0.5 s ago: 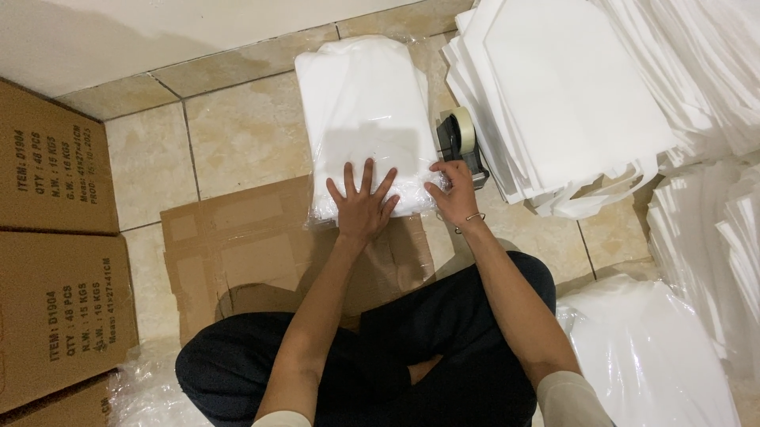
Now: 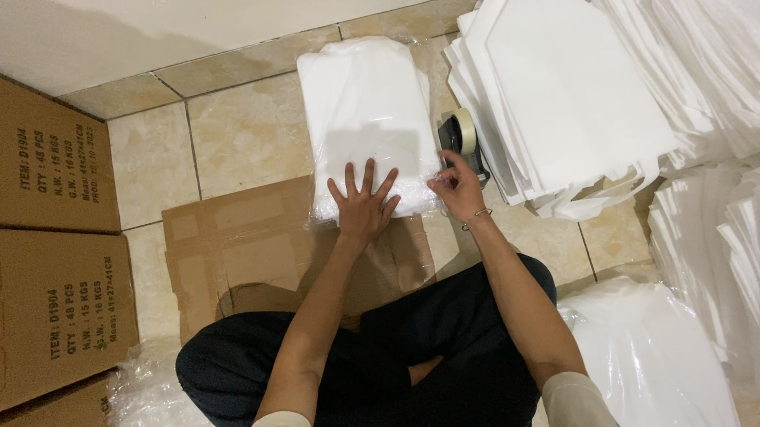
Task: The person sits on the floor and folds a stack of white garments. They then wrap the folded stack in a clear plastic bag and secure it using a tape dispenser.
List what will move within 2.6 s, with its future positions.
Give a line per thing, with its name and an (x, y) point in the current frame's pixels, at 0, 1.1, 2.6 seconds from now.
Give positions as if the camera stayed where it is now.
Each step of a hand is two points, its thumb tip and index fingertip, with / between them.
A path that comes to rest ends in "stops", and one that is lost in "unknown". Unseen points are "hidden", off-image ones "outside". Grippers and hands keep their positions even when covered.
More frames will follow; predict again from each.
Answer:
right hand: (432, 182)/(440, 159) (432, 175)/(426, 168) (476, 168)/(481, 168)

